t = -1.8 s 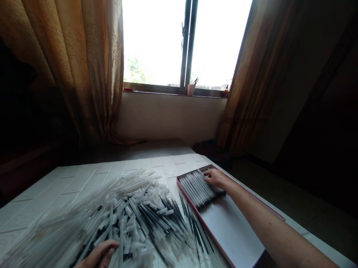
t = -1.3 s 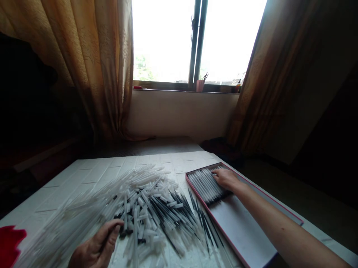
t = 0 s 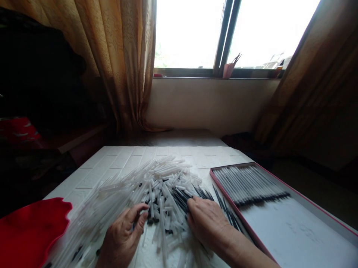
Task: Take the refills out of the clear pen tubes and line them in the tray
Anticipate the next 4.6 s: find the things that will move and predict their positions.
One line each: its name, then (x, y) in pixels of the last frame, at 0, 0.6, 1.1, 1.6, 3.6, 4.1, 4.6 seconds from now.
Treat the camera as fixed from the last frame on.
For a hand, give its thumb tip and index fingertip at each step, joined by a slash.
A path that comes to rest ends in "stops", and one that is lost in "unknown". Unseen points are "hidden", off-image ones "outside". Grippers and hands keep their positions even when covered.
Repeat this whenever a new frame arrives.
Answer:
thin black pen refill: hidden hidden (193, 211) (195, 218) hidden (200, 208) hidden
clear plastic pen tube: hidden hidden hidden hidden (148, 209) (156, 218) (166, 230)
left hand: (146, 214)/(147, 208) (163, 234)/(166, 225) (150, 216)/(149, 223) (139, 209)/(135, 211) (139, 211)/(135, 204) unknown
right hand: (195, 212)/(191, 214) (196, 206)/(189, 200) (200, 199)/(193, 203) (198, 200)/(194, 192) unknown

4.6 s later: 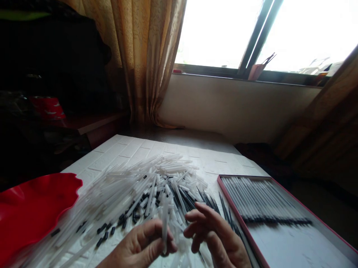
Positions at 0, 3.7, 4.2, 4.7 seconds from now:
clear plastic pen tube: (165, 227) (168, 225) (172, 232) (168, 225)
small black pen end cap: hidden (189, 220) (191, 229) (188, 220)
right hand: (210, 229)/(198, 206) (192, 223)/(188, 222) (190, 217)/(203, 244) (192, 222)/(189, 225)

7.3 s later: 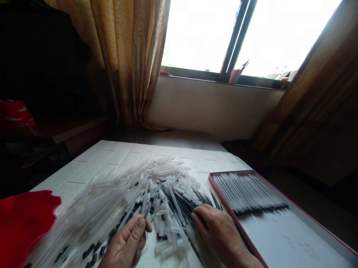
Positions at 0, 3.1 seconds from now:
right hand: (195, 213)/(194, 220) (178, 267)/outside

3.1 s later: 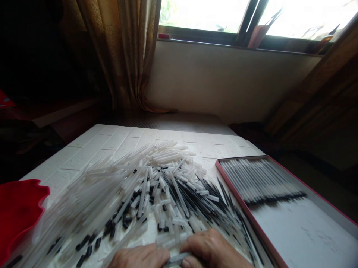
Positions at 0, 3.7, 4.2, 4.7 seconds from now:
right hand: (180, 267)/outside (235, 200)/(227, 200) (251, 206)/(240, 205) (205, 210)/(199, 209)

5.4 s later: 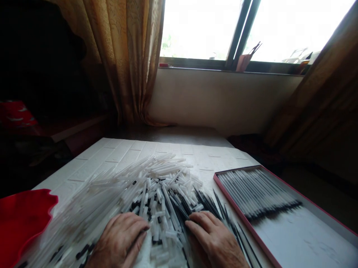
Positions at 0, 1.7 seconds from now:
left hand: (146, 235)/(150, 228) (152, 249)/(160, 237)

